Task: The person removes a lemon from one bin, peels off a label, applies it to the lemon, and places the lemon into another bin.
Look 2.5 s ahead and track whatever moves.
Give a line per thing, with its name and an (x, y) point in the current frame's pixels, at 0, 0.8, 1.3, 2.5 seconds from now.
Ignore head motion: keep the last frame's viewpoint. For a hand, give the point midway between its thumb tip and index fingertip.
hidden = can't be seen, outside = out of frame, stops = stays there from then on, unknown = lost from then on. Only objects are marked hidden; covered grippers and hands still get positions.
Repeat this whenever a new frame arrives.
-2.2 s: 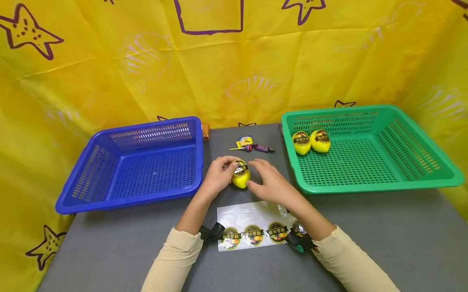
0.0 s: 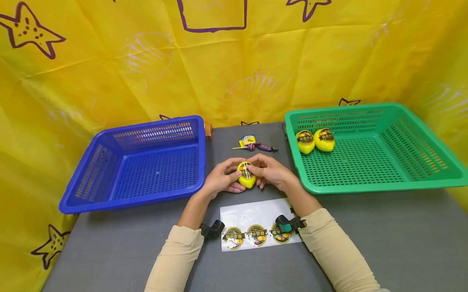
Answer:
right hand: (245, 167) (243, 161) (248, 176) unknown

